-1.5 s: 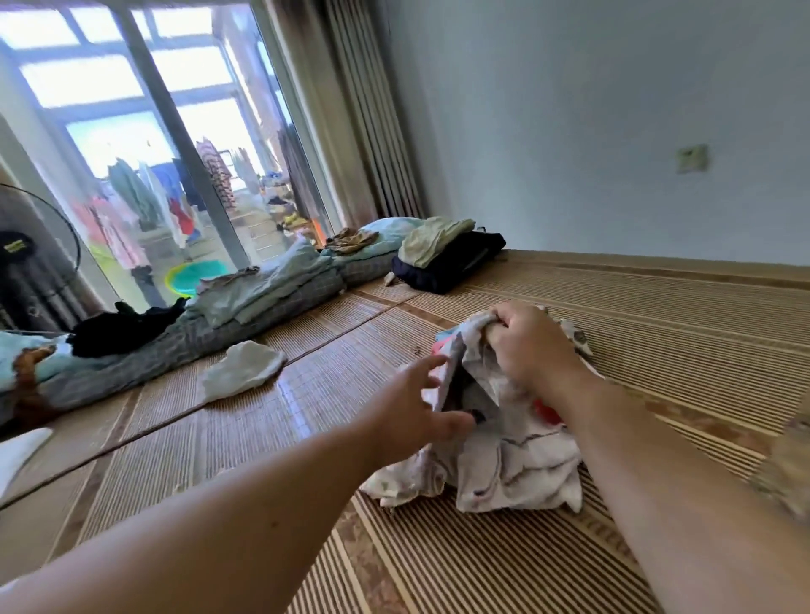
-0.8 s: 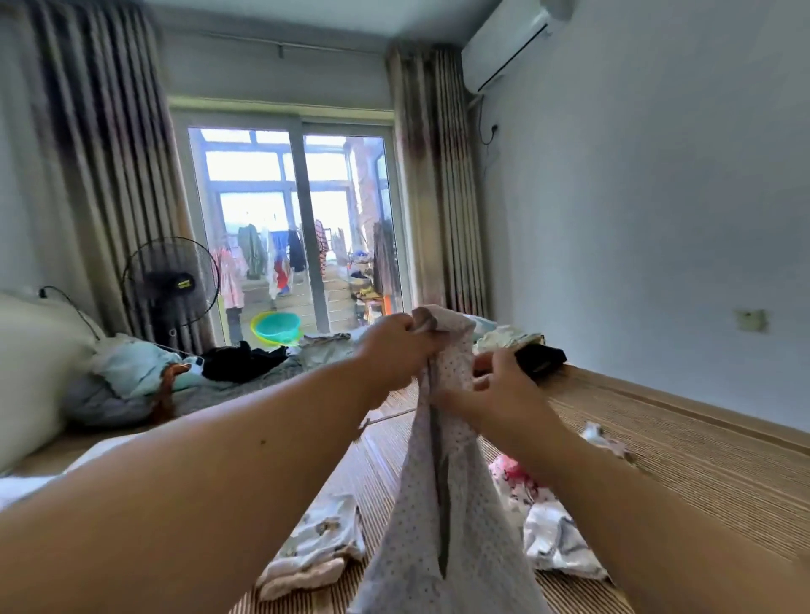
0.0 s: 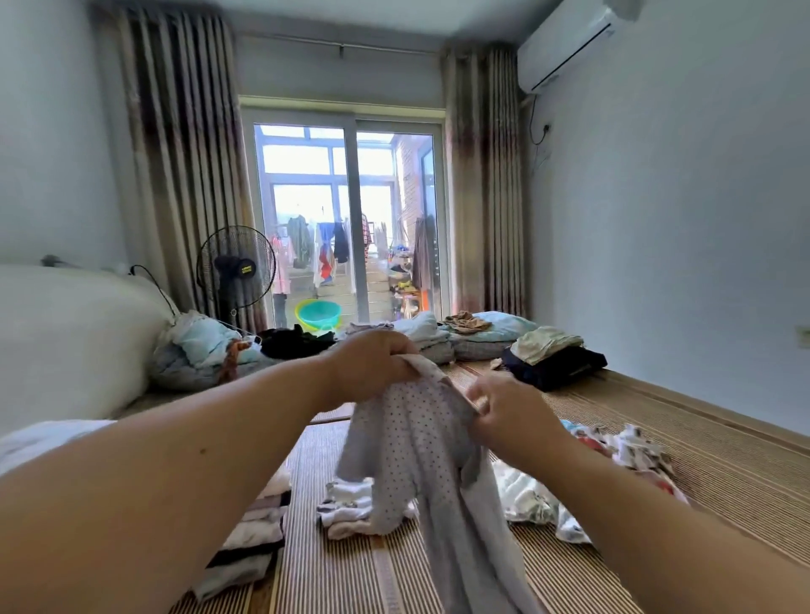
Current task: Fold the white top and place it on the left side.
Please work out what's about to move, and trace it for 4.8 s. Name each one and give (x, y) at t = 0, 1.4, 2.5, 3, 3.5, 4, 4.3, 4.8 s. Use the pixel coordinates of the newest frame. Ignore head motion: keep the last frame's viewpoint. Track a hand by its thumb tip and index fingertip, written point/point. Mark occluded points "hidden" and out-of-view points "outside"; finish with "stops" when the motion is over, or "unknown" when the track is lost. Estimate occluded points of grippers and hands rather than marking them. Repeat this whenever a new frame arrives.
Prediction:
white polka-dot top: (430, 462) (408, 604) outside outside (418, 595) outside outside outside
left hand: (423, 366)/(422, 372) (354, 504)/(350, 512) (382, 533)/(379, 543) (371, 538)/(362, 551) (353, 555)/(357, 543) outside outside outside
right hand: (454, 401)/(466, 405) (433, 498)/(438, 498) (450, 516)/(445, 512) (444, 535)/(454, 534) (465, 510)/(455, 494) outside outside/(455, 579) outside

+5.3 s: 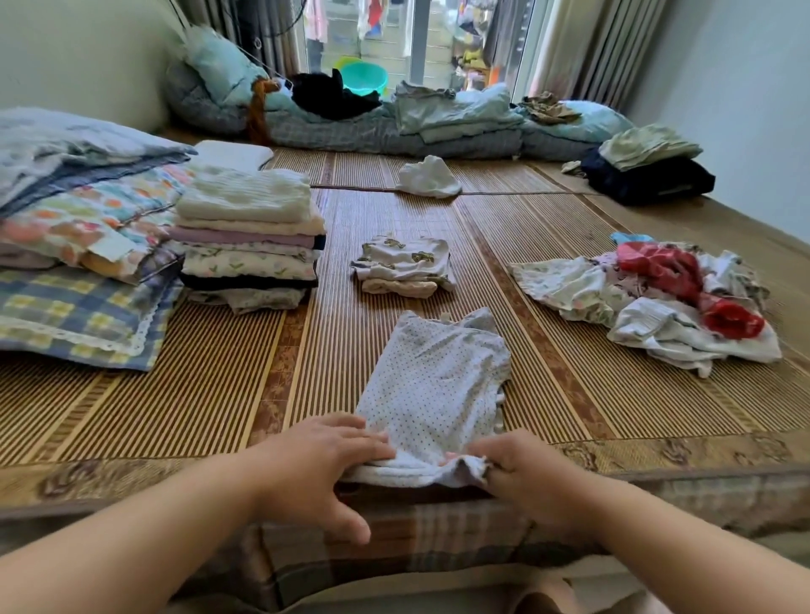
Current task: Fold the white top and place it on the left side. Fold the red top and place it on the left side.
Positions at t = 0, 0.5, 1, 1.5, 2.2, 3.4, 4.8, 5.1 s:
white polka-dot top: (433, 392) (460, 373) (440, 391) (443, 404) (416, 256) (382, 254) stops
red sleeveless top: (671, 276) (671, 276) (671, 276) (671, 276) (671, 276) (671, 276) (487, 298) (422, 349)
left hand: (380, 526)/(410, 436) (419, 333)/(410, 357) (418, 374)/(378, 331) (402, 405)/(429, 357) (382, 255)/(390, 220) (663, 286)/(676, 271) (505, 59)/(519, 65) (473, 97)/(479, 118)
right hand: (457, 472)/(451, 490) (494, 298)/(483, 323) (450, 381)/(470, 383) (469, 400)/(451, 349) (438, 241)/(429, 216) (668, 310)/(688, 292) (614, 162)/(600, 145) (441, 176)/(455, 175)

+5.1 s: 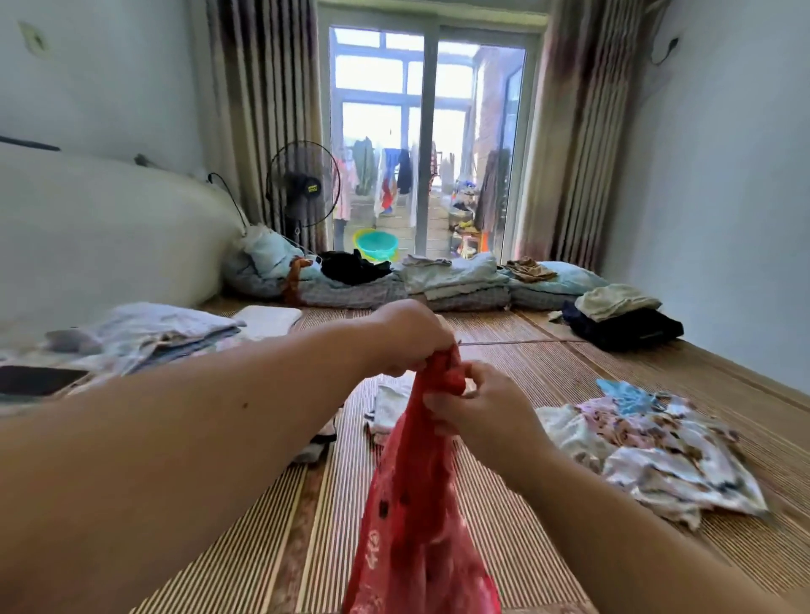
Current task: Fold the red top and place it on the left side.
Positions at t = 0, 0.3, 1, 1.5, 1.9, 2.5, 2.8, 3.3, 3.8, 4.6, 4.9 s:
red sleeveless top: (420, 506) (424, 485) (465, 449) (557, 494) (486, 451) (465, 445) (455, 488) (480, 452) (501, 465) (506, 440) (493, 549)
left hand: (440, 341)/(444, 353) (413, 343)/(415, 353) (423, 391)/(429, 447) (448, 413)/(461, 408) (405, 307)/(402, 276) (388, 279)/(381, 287) (480, 291)/(465, 298) (515, 263)/(486, 285) (475, 326)/(470, 327) (473, 426)/(480, 429) outside
right hand: (421, 396)/(430, 393) (443, 336)/(434, 353) (514, 237)/(483, 259) (619, 287)/(591, 296) (608, 327)/(583, 273) (570, 295)/(582, 317) (499, 276)/(508, 302) (485, 309)/(482, 313) (549, 308)/(539, 305) (552, 446)/(544, 447) (548, 613)/(537, 612)

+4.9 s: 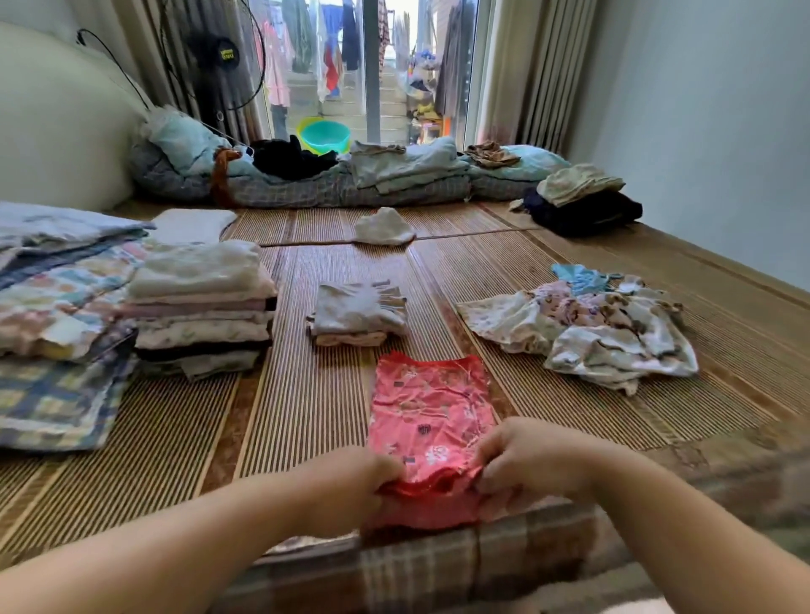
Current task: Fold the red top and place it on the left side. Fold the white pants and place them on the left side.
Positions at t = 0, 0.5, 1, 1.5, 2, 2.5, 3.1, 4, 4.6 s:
red sleeveless top: (430, 437) (430, 421) (439, 432) (443, 440) (445, 434) (369, 279) (361, 300) stops
white pants: (610, 353) (610, 353) (610, 353) (610, 353) (610, 353) (610, 353) (610, 353) (588, 365) (554, 287)
left hand: (399, 509)/(395, 507) (416, 453)/(422, 405) (395, 473)/(406, 493) (407, 411)/(384, 407) (414, 436)/(416, 397) (336, 283)/(340, 247) (369, 299)/(370, 268) (589, 348)/(594, 339) (563, 199)/(548, 210)
right hand: (482, 491)/(470, 492) (437, 460)/(422, 425) (461, 477)/(473, 495) (461, 416)/(484, 421) (467, 413)/(475, 367) (391, 270)/(395, 258) (394, 287)/(410, 264) (617, 349)/(620, 332) (605, 239)/(603, 244)

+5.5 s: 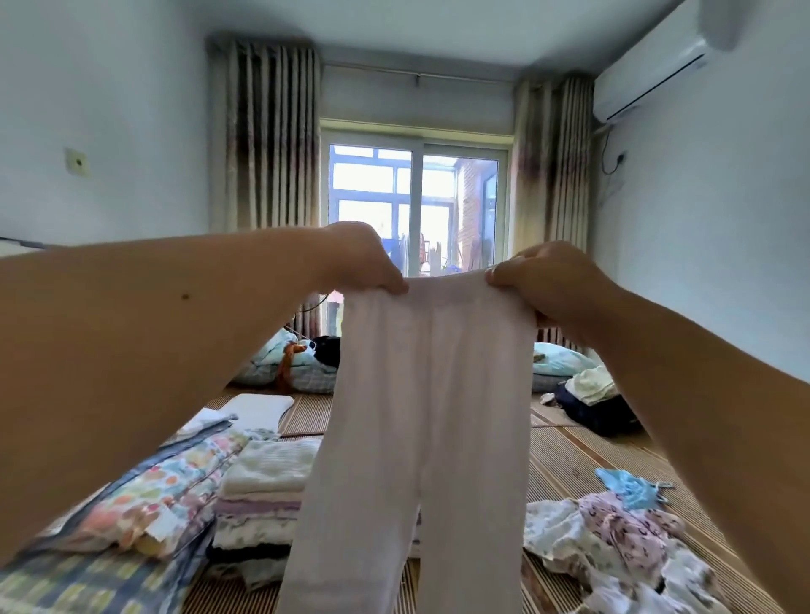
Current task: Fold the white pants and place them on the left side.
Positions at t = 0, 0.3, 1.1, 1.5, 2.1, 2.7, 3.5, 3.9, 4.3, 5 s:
white pants: (424, 437) (437, 437) (490, 458) (499, 517) (521, 446) outside outside outside outside outside
left hand: (410, 287)/(371, 284) (414, 281)/(403, 280) (466, 310)/(464, 304) (486, 345)/(475, 333) (499, 430)/(488, 422) outside outside outside outside outside
right hand: (488, 277)/(494, 284) (456, 280)/(462, 291) (494, 275)/(484, 280) (526, 333)/(529, 332) (544, 436)/(547, 430) outside outside outside outside outside

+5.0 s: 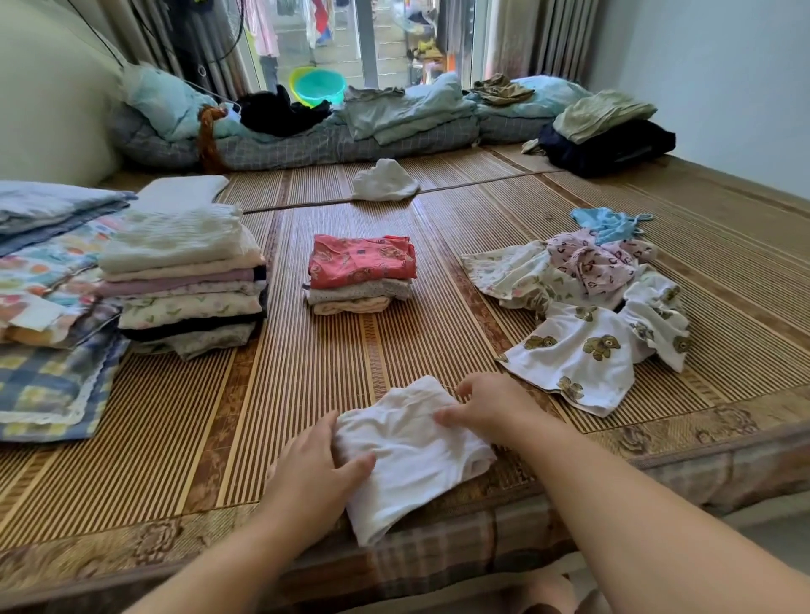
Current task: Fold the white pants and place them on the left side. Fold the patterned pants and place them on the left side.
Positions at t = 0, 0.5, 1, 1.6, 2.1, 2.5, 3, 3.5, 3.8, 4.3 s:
white pants: (411, 453) (411, 443) (420, 415) (355, 243) (349, 256) (349, 256) (349, 256) (349, 256) hidden hidden
bear-patterned short pants: (601, 342) (601, 342) (601, 342) (601, 342) (601, 342) (600, 357) (596, 335) (493, 336) (449, 310) (422, 234)
left hand: (375, 448)/(335, 403) (383, 443)/(332, 388) (373, 426)/(385, 379) (320, 242)/(333, 231) (400, 267)/(379, 218) (586, 382)/(573, 313) (591, 309)/(602, 314) (372, 198)/(389, 214) (286, 145)/(305, 158) (357, 144)/(331, 52)
right hand: (433, 412)/(453, 404) (418, 420)/(442, 405) (462, 428)/(436, 380) (379, 251)/(372, 220) (400, 263)/(425, 216) (601, 342)/(637, 286) (636, 340)/(639, 331) (658, 209)/(636, 218) (601, 116)/(598, 140) outside

